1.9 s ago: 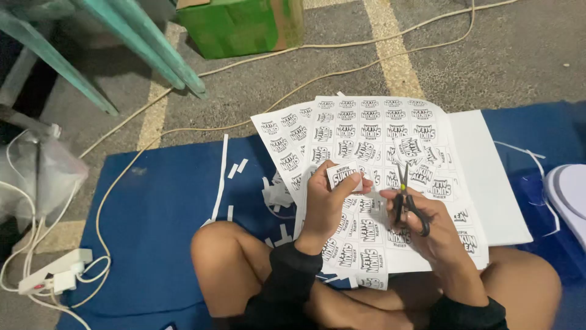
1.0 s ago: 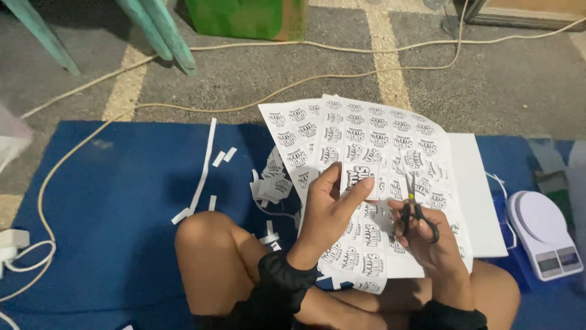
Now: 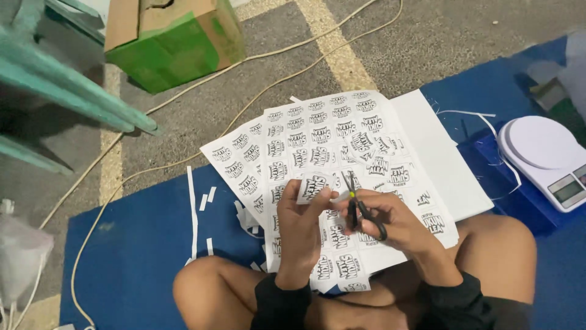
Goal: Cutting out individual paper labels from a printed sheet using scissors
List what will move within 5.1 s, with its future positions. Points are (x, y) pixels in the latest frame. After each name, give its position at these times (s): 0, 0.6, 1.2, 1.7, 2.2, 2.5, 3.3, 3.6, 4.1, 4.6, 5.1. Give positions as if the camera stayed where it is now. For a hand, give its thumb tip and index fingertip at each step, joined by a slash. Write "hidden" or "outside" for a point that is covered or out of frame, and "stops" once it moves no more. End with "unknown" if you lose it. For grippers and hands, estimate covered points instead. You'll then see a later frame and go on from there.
black and yellow scissors: (356, 204) (338, 206) (339, 207) (361, 191) (355, 193) (342, 204) (364, 186) (361, 183) (347, 196) (336, 205) (355, 187)
small printed paper label: (315, 187) (313, 193) (314, 194) (299, 191) (306, 181) (308, 184) (291, 191) (287, 192) (287, 186) (312, 187) (297, 187)
left hand: (327, 188)/(318, 188) (321, 185)/(305, 196) (311, 187)/(308, 194) (306, 181)/(302, 189) (308, 175)/(300, 177) (319, 184)/(305, 180) (300, 187)/(294, 186) (298, 187)/(290, 183) (295, 182)/(288, 183) (313, 185)/(305, 189) (308, 184)/(299, 185)
right hand: (360, 225)/(337, 212) (337, 235)/(333, 231) (339, 233)/(330, 217) (370, 209)/(345, 199) (362, 210)/(339, 202) (343, 229)/(329, 212) (376, 201)/(347, 189) (365, 201)/(347, 189) (352, 217)/(336, 202) (336, 231)/(340, 227) (362, 206)/(341, 190)

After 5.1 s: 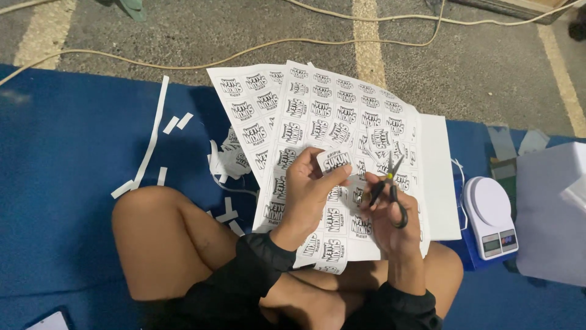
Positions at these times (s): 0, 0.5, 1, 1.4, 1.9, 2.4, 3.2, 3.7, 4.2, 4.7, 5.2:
black and yellow scissors: (388, 185) (367, 192) (366, 195) (364, 196) (365, 194) (383, 191) (373, 191) (372, 192) (370, 194) stops
small printed paper label: (335, 163) (346, 167) (348, 169) (345, 168) (347, 168) (343, 165) (342, 161) (338, 159) (349, 159) stops
left hand: (351, 165)/(336, 161) (348, 168)/(337, 167) (356, 169)/(344, 170) (348, 168)/(338, 169) (351, 167)/(341, 169) (350, 167)/(340, 165) (353, 168)/(344, 171) (347, 168)/(338, 165) (350, 166)/(343, 162) (350, 166)/(341, 166) (350, 165)/(341, 168)
right hand: (392, 206)/(368, 182) (366, 216)/(357, 215) (365, 220)/(358, 218) (363, 222)/(354, 215) (361, 221)/(351, 205) (384, 215)/(360, 189) (373, 215)/(354, 192) (373, 216)/(354, 193) (369, 221)/(352, 196) (366, 221)/(350, 197) (364, 221)/(349, 200)

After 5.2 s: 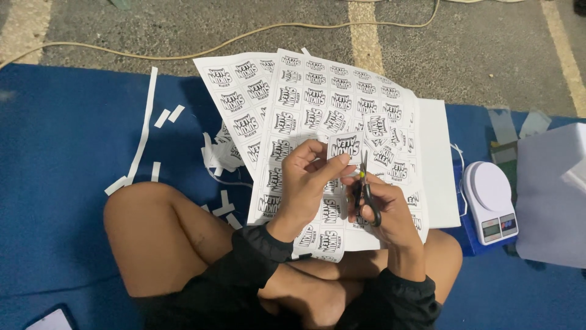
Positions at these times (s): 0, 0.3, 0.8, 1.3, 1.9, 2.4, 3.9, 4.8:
small printed paper label: (344, 148) (345, 148) (345, 148) (345, 148) (344, 160) (337, 160) (327, 156) (335, 158)
right hand: (360, 211)/(345, 190) (356, 212)/(345, 195) (356, 211)/(345, 195) (365, 210)/(351, 190) (362, 211)/(351, 198) (359, 212)/(346, 196) (371, 203)/(351, 180) (359, 210)/(349, 197)

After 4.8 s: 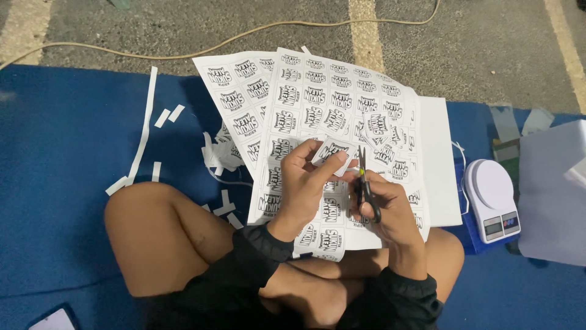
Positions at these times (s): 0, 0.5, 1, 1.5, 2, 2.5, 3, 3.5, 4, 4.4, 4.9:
black and yellow scissors: (363, 182) (362, 182) (411, 162) (434, 171) (447, 172) (413, 171) (402, 169) (376, 182) (365, 183) stops
small printed paper label: (334, 157) (336, 159) (335, 150) (376, 154) (370, 159) stops
small printed paper label: hidden hidden hidden hidden (314, 148) (314, 148) (318, 135) (350, 142) (342, 145) stops
left hand: (345, 153)/(339, 155) (341, 156)/(334, 159) (339, 149)/(341, 151) (391, 151)/(377, 121) (344, 167)/(328, 136) (340, 165)/(320, 142) (336, 144)/(335, 139) (355, 149)/(349, 145) (348, 151)/(341, 149) (352, 153)/(343, 149) (354, 155)/(344, 151)
right hand: (359, 208)/(349, 196) (357, 208)/(349, 196) (426, 172)/(388, 164) (460, 181)/(412, 168) (461, 179)/(422, 158) (412, 180)/(386, 161) (401, 180)/(374, 162) (375, 203)/(353, 177) (365, 206)/(347, 183) (365, 210)/(348, 187) (361, 207)/(348, 200)

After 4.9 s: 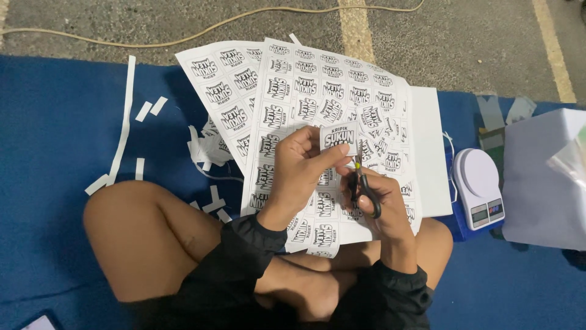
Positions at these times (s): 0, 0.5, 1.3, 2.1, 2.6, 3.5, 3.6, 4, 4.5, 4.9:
small printed paper label: (339, 139) (337, 138) (328, 141) (331, 147) (333, 148) (335, 153) (335, 152) (335, 158) stops
left hand: (349, 147)/(338, 143) (347, 144)/(336, 141) (339, 142)/(331, 139) (347, 144)/(338, 141) (346, 145)/(339, 142) (350, 151)/(343, 148) (343, 153)/(337, 150) (348, 147)/(345, 148) (347, 150)/(344, 152) (346, 151)/(344, 155)
right hand: (357, 201)/(343, 193) (353, 201)/(340, 181) (347, 202)/(338, 187) (350, 203)/(340, 187) (349, 203)/(339, 185) (345, 204)/(338, 188) (345, 205)/(339, 188) (348, 206)/(338, 187) (349, 205)/(340, 187) (347, 202)/(342, 191)

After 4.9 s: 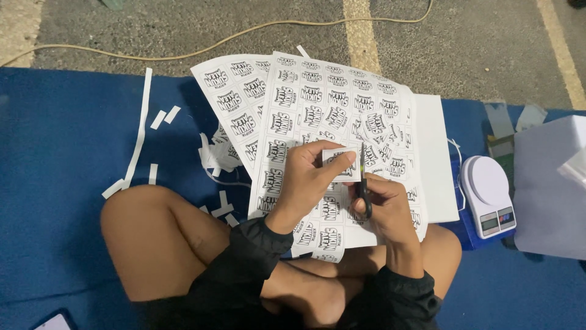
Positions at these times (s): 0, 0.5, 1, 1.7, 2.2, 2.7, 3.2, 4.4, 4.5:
black and yellow scissors: (363, 179) (383, 169) (376, 171) (358, 178) (371, 173) (363, 178) (360, 179) (372, 173) (372, 173)
small printed paper label: (341, 165) (328, 147) stops
left hand: (350, 155)/(348, 159) (336, 144)/(323, 135) (338, 140)/(326, 137) (345, 145)/(331, 141) (344, 144)/(331, 139) (346, 142)/(342, 145) (351, 148)/(338, 147) (344, 145)/(339, 151) (342, 143)/(338, 143)
right hand: (351, 205)/(346, 195) (384, 191)/(362, 170) (373, 192)/(354, 170) (349, 204)/(346, 200) (356, 198)/(349, 181) (357, 206)/(351, 204) (351, 207)/(353, 210) (371, 194)/(351, 172) (371, 196)/(350, 173)

